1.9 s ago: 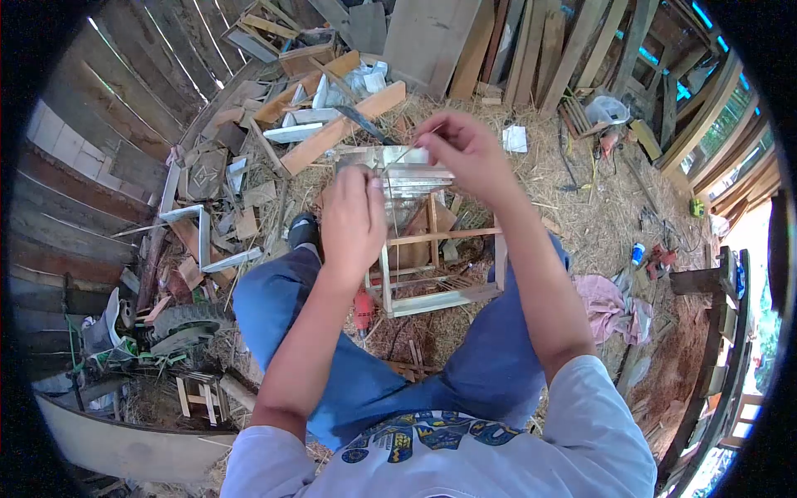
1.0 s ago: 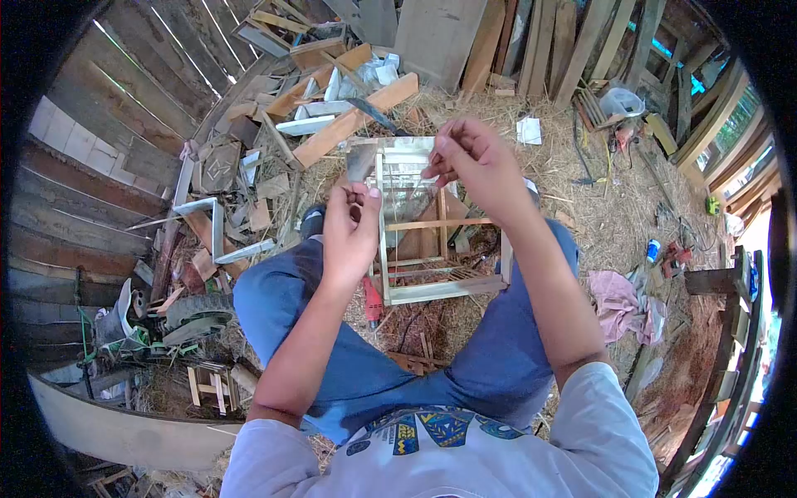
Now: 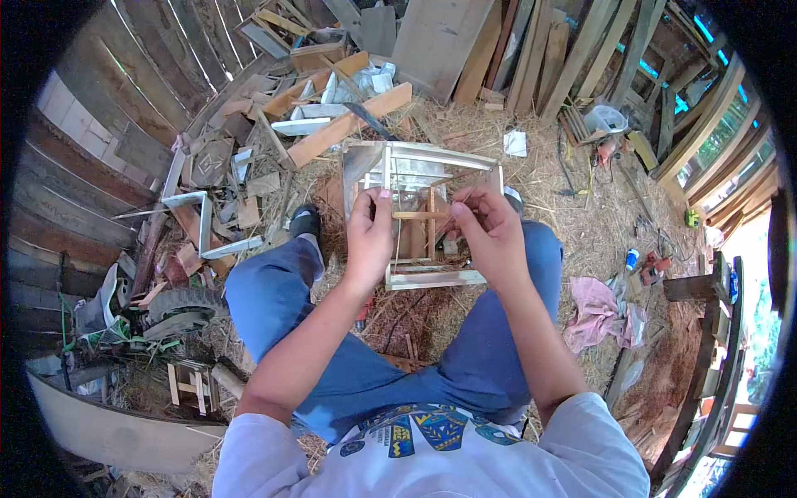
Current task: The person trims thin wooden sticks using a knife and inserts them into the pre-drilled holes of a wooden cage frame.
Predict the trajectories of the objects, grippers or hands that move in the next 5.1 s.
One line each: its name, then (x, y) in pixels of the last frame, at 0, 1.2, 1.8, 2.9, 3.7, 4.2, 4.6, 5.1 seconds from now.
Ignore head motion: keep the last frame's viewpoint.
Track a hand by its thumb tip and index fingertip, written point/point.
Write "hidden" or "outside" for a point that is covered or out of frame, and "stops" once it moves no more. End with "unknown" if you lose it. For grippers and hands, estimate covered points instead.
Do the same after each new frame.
wooden cage frame: (438, 215) (419, 171) (407, 162) (406, 160) (405, 158) (412, 162) (424, 175) (431, 181)
thin wooden stick: (446, 227) (422, 216) (394, 219) (394, 222) (371, 227) (381, 230) (416, 242) (420, 241)
left hand: (386, 193)/(393, 197) (346, 139)/(360, 146) (329, 135)/(344, 145) (326, 136)/(343, 145) (325, 137)/(343, 145) (335, 141)/(349, 151) (355, 151)/(366, 159) (369, 168)/(373, 178)
right hand: (456, 207)/(456, 202) (420, 222)/(411, 201) (390, 207)/(379, 195) (388, 210)/(377, 196) (384, 213)/(365, 195) (374, 195)/(374, 193) (396, 201)/(397, 206) (404, 214)/(406, 218)

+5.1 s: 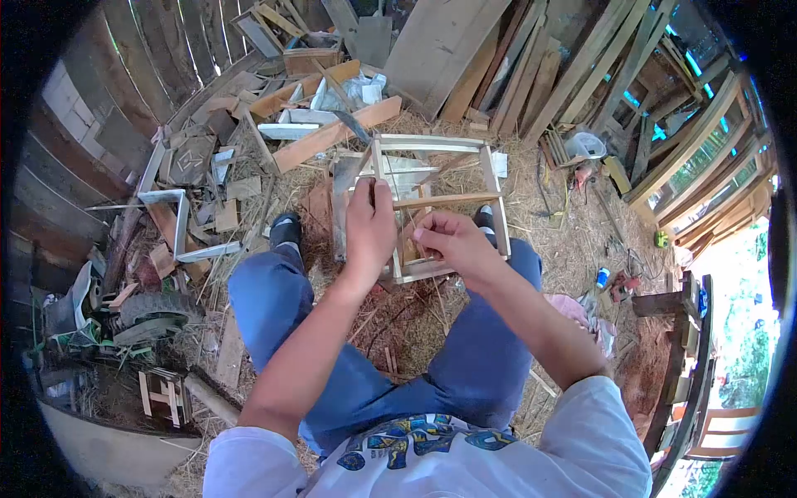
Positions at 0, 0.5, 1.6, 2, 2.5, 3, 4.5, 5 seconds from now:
wooden cage frame: (440, 203) (443, 210) (433, 219) (421, 225) (419, 219) (420, 217) (426, 218) (431, 227)
thin wooden stick: (430, 261) (429, 270) (412, 275) (405, 284) (406, 283) (404, 277) (401, 270) (400, 276)
left hand: (381, 185)/(381, 194) (389, 193)/(385, 201) (383, 210)/(381, 211) (375, 222)/(375, 224) (373, 225)/(376, 225) (379, 225)/(377, 226) stops
right hand: (415, 234)/(416, 238) (415, 243)/(417, 248) (407, 245)/(405, 248) (400, 261)/(400, 264) (400, 266)/(402, 265) (400, 262)/(401, 262) (402, 265)/(406, 261) (404, 271)/(409, 271)

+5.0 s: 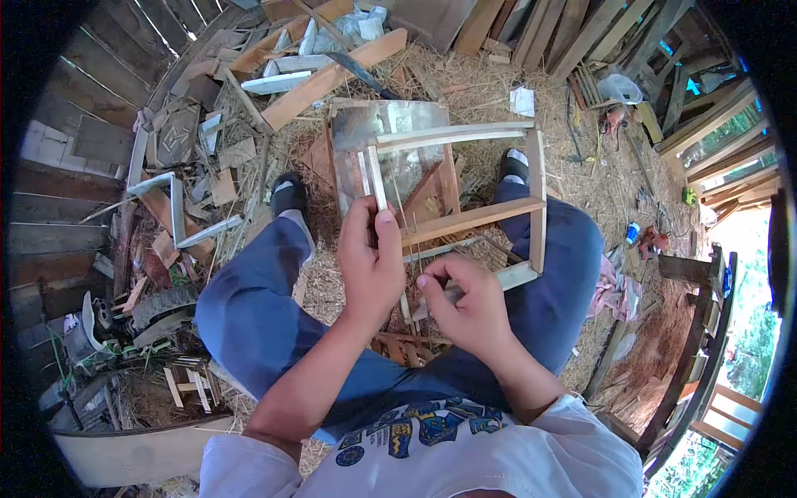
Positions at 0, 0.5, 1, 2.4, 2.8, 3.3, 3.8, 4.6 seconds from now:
thin wooden stick: (422, 286) (419, 276) (419, 259) (420, 238) (414, 224) stops
left hand: (386, 213)/(389, 215) (386, 214)/(387, 217) (385, 216)/(388, 218) (388, 218)/(399, 220) (389, 214)/(399, 221) (386, 213)/(399, 223) (421, 268)/(411, 241) (416, 264)/(416, 256)
right hand: (426, 279)/(433, 278) (427, 280)/(433, 279) (429, 274)/(434, 275) (458, 201)/(460, 193) (412, 167)/(412, 168) (412, 180)/(415, 182) (410, 178)/(413, 181) (401, 174)/(408, 181)

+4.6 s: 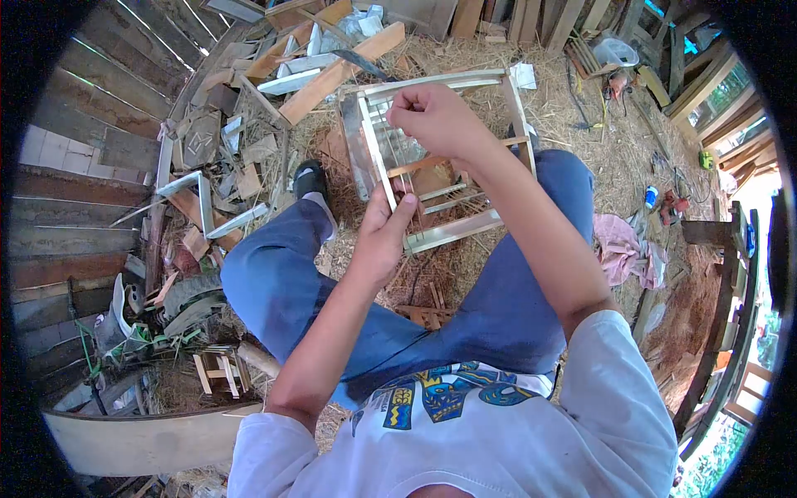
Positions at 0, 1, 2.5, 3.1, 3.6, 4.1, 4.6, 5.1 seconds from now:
right hand: (390, 119)/(397, 126) (394, 131)/(401, 134) (389, 124)/(389, 124) (400, 131)/(399, 129) (402, 142)/(403, 141) stops

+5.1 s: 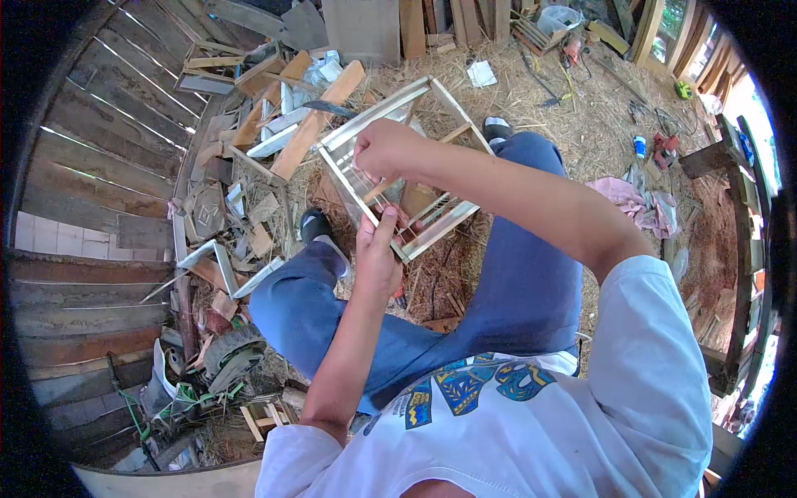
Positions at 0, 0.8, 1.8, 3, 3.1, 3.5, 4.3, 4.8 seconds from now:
right hand: (365, 168)/(361, 171) (354, 162)/(357, 167) (356, 158)/(358, 160) (351, 161)/(356, 162) (351, 159)/(355, 160) (354, 159)/(360, 160) (363, 169)/(363, 173) (362, 163)/(361, 169)

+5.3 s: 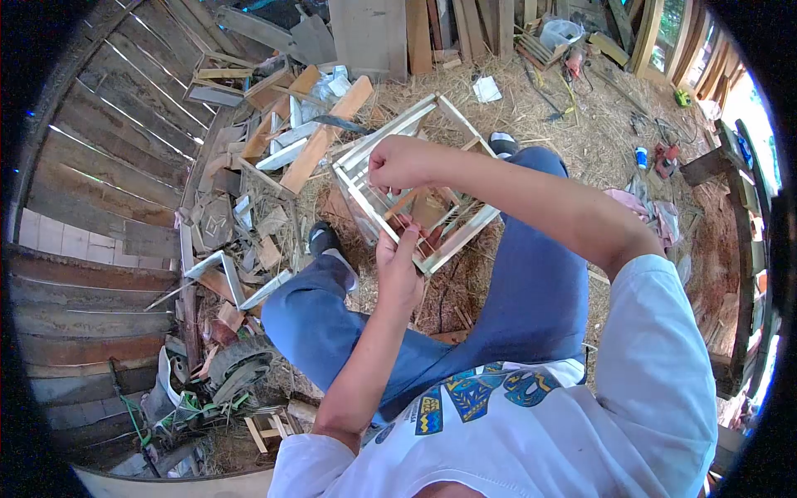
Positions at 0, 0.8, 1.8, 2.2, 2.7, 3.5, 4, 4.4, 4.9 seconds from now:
left hand: (413, 224)/(410, 221) (419, 236)/(409, 225) (420, 240)/(407, 226) (418, 244)/(405, 228) (419, 240)/(403, 219) (418, 239)/(406, 223) stops
right hand: (375, 182)/(380, 186) (414, 182)/(416, 177) (363, 186)/(373, 183) (365, 188)/(374, 189) (367, 184)/(373, 185) (369, 190)/(374, 192) (359, 179)/(367, 190) (358, 178)/(366, 190) (359, 175)/(366, 184)

